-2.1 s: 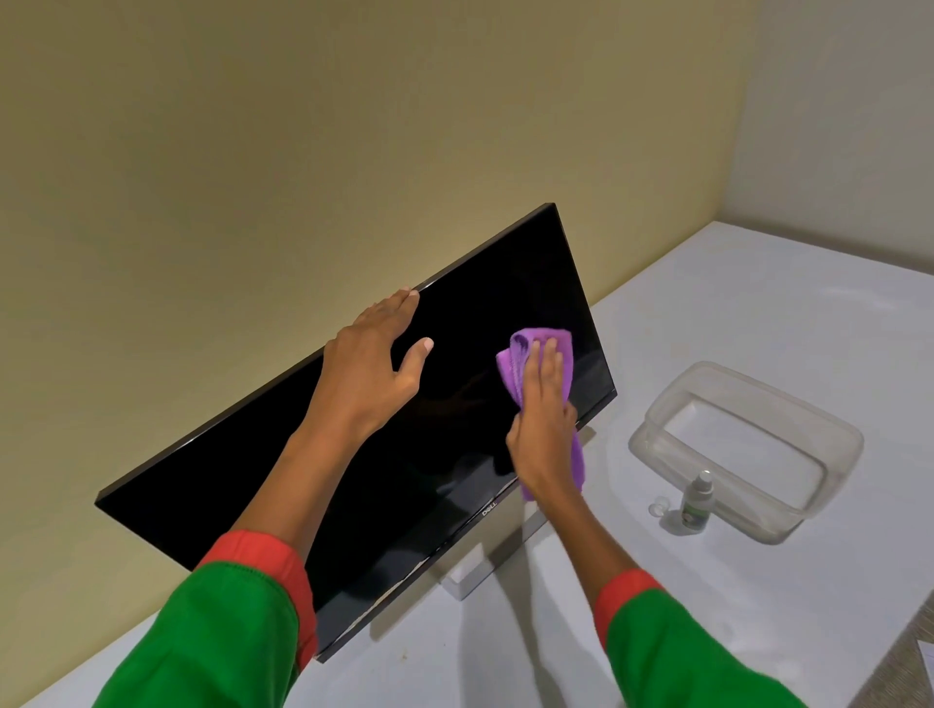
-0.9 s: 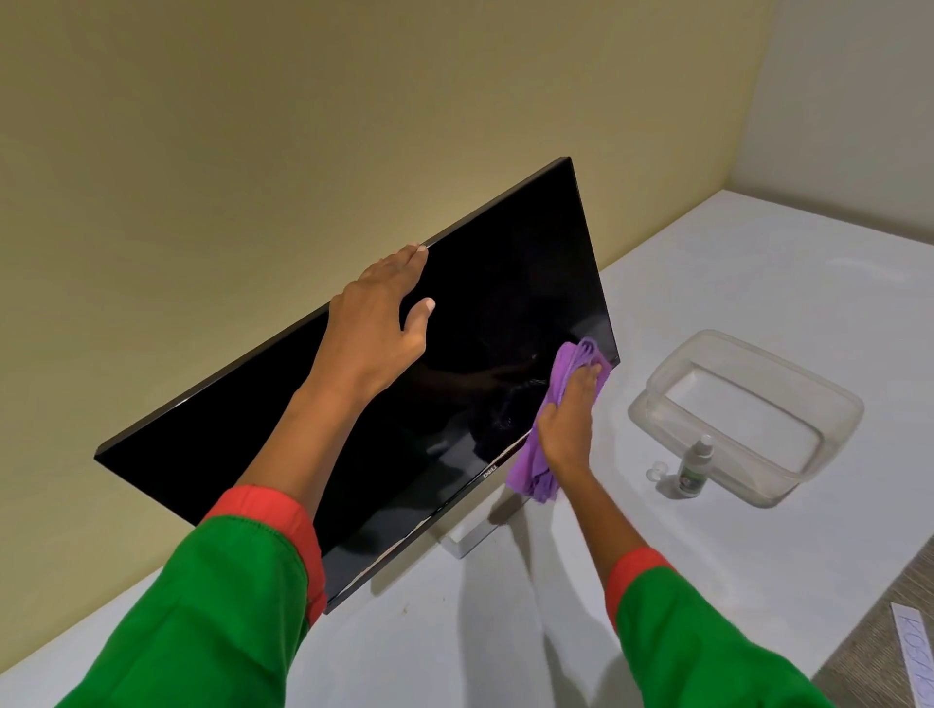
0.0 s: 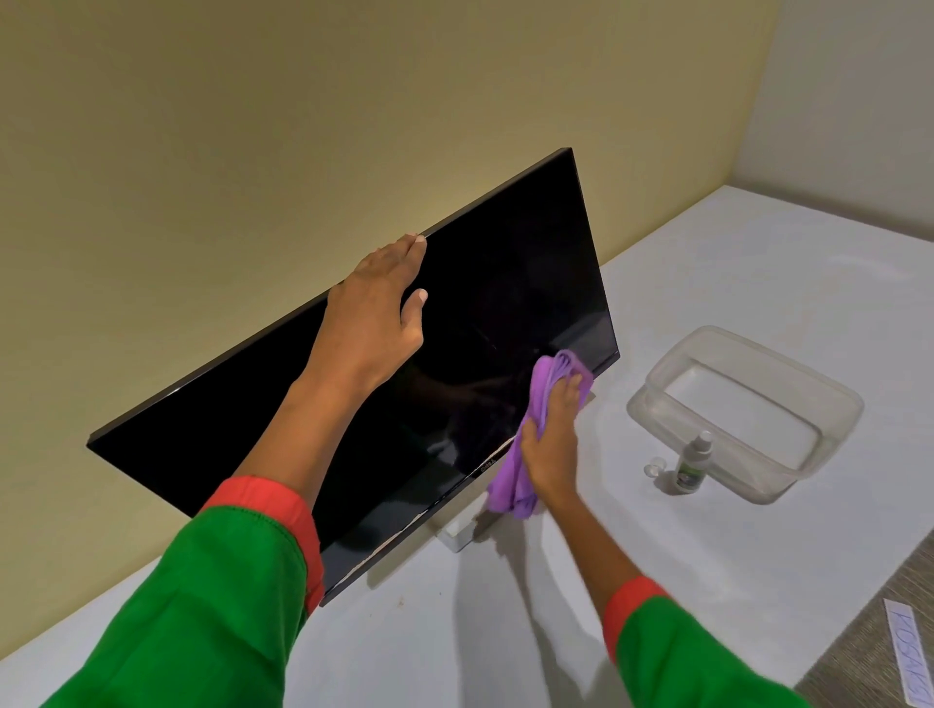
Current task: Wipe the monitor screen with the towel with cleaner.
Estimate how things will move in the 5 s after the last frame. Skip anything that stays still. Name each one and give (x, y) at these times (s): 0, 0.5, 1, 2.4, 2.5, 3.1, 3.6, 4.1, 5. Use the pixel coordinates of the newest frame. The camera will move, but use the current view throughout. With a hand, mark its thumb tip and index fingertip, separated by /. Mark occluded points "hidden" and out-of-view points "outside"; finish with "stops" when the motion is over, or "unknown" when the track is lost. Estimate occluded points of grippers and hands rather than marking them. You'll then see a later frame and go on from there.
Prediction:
purple microfiber towel: (536, 426) (490, 373) (465, 453) (420, 477) (423, 474) (502, 429) (443, 398) (391, 496) (400, 496)
left hand: (417, 287)/(419, 229) (414, 288)/(420, 230) (343, 335)/(335, 279) (296, 361)/(297, 313) (295, 358)/(298, 312) (298, 361)/(300, 314) (298, 361)/(297, 313) (290, 363)/(296, 314) (283, 366)/(295, 309)
right hand: (534, 415)/(567, 373) (487, 403)/(510, 336) (453, 487)/(469, 421) (361, 502)/(416, 445) (383, 495)/(420, 443) (489, 431)/(520, 377) (430, 404)/(450, 349) (390, 527)/(393, 453) (414, 525)/(382, 457)

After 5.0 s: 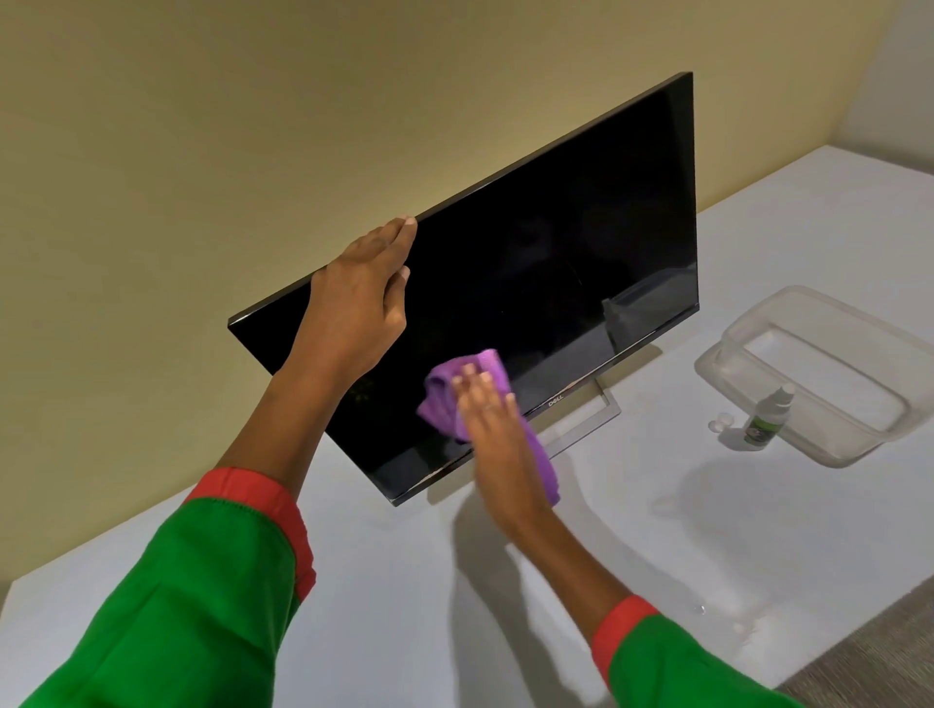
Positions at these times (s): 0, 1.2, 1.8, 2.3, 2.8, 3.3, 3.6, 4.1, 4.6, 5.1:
purple microfiber towel: (479, 412) (490, 398) (514, 408) (537, 379) (473, 368) (421, 421) (484, 349) (452, 383) (497, 233) (663, 146)
left hand: (397, 267)/(410, 215) (393, 281)/(391, 225) (294, 324)/(280, 283) (273, 337)/(276, 289) (252, 338)/(270, 286) (267, 322)/(276, 289) (245, 309)/(274, 289) (267, 314)/(278, 289) (301, 314)/(279, 285) (312, 321)/(283, 284)
right hand: (489, 441)/(465, 373) (473, 422)/(433, 391) (498, 435)/(444, 421) (517, 407)/(465, 404) (453, 394)/(406, 388) (400, 451)/(351, 452) (471, 365)/(421, 360) (429, 411)/(377, 412) (474, 257)/(418, 251) (678, 152)/(610, 125)

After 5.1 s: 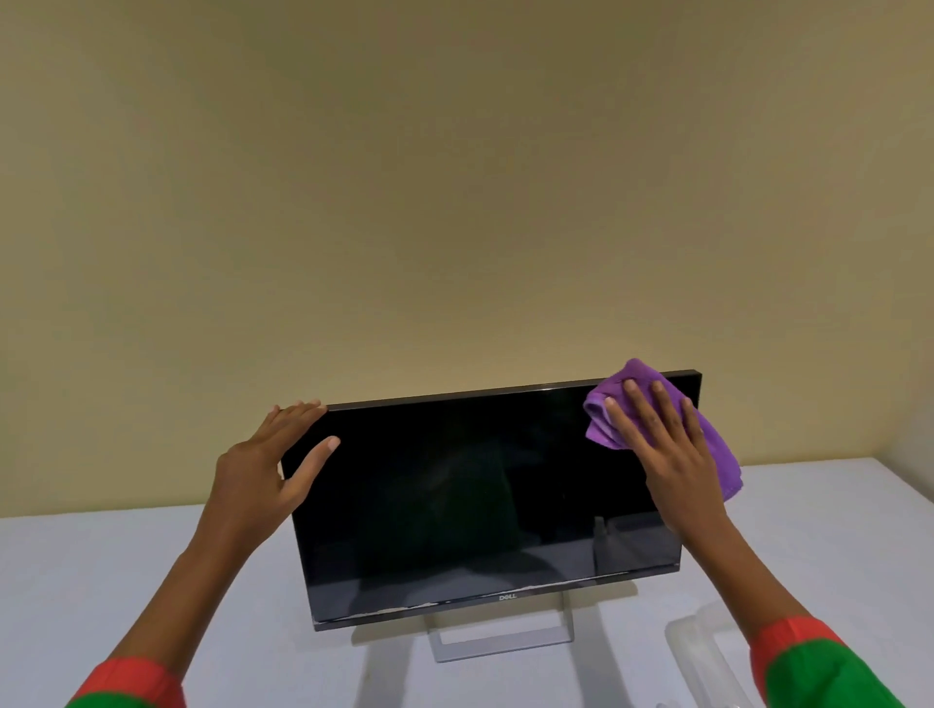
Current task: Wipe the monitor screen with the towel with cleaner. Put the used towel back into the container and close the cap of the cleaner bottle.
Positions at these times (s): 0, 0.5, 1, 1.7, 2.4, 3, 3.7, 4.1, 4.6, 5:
purple microfiber towel: (663, 426) (663, 444) (495, 510) (658, 474) (472, 549) (654, 553) (479, 577) (292, 656) (451, 699) (674, 653)
left hand: (327, 447)/(324, 410) (325, 454)/(323, 412) (319, 448)/(320, 413) (310, 447)/(320, 413) (303, 449)/(318, 411) (306, 451)/(318, 413) (248, 458)/(286, 409) (238, 465)/(279, 410) (438, 640)/(461, 532) (633, 572)/(636, 527)
right hand: (674, 436)/(625, 391) (652, 476)/(670, 406) (489, 541)/(443, 489) (677, 538)/(650, 457) (472, 573)/(436, 523) (652, 573)/(663, 514) (473, 595)/(498, 533) (307, 655)/(297, 582) (455, 641)/(434, 586) (685, 658)/(673, 582)

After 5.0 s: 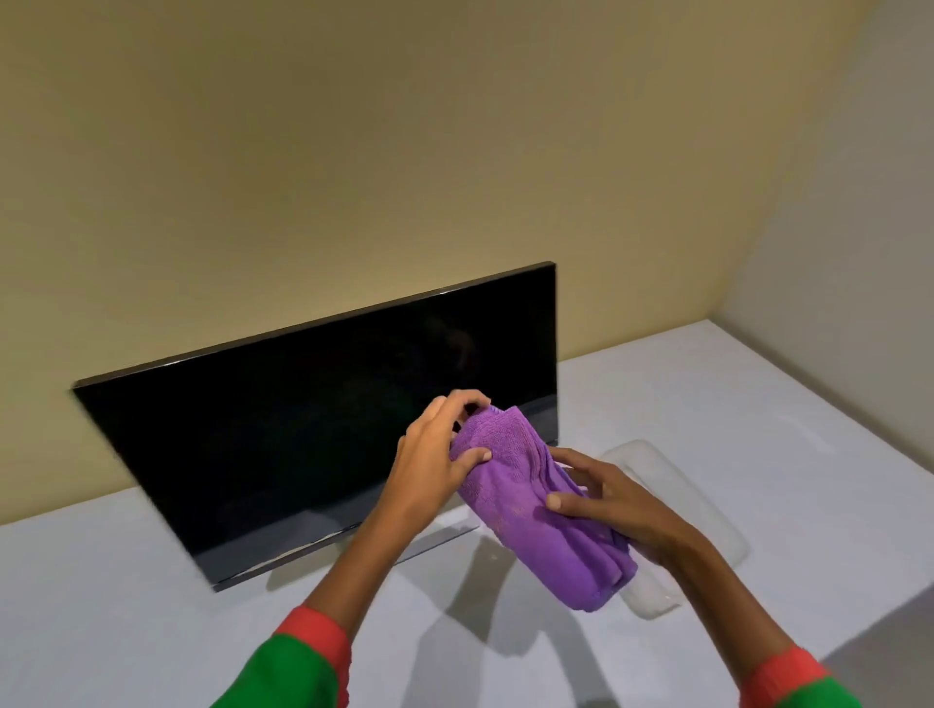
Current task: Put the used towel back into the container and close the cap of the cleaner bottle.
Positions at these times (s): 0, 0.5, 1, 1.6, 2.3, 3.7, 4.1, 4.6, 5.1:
purple microfiber towel: (540, 507) (678, 488) (665, 509) (653, 503) (670, 519) stops
small cleaner spray bottle with green label: (593, 558) (593, 558) (593, 558) (593, 558) (593, 558) (570, 486) (590, 460) (648, 445) (601, 478)
small clear bottle cap: (561, 555) (561, 555) hidden hidden hidden (524, 423) (545, 391) (641, 408) (606, 463)
left hand: (503, 450)/(499, 410) (639, 456)/(648, 439) (621, 472)/(634, 471) (631, 498)/(646, 489) (560, 564)/(575, 538) (530, 429)/(528, 422) (545, 400)/(543, 390) (563, 449)/(564, 424) (510, 477)/(509, 450)
right hand: (549, 507)/(539, 450) (688, 512)/(685, 469) (701, 570)/(686, 544) (681, 560)/(658, 519) (607, 576)/(586, 521) (578, 463)/(570, 421) (598, 427)/(541, 443) (639, 452)/(637, 431) (600, 490)/(596, 475)

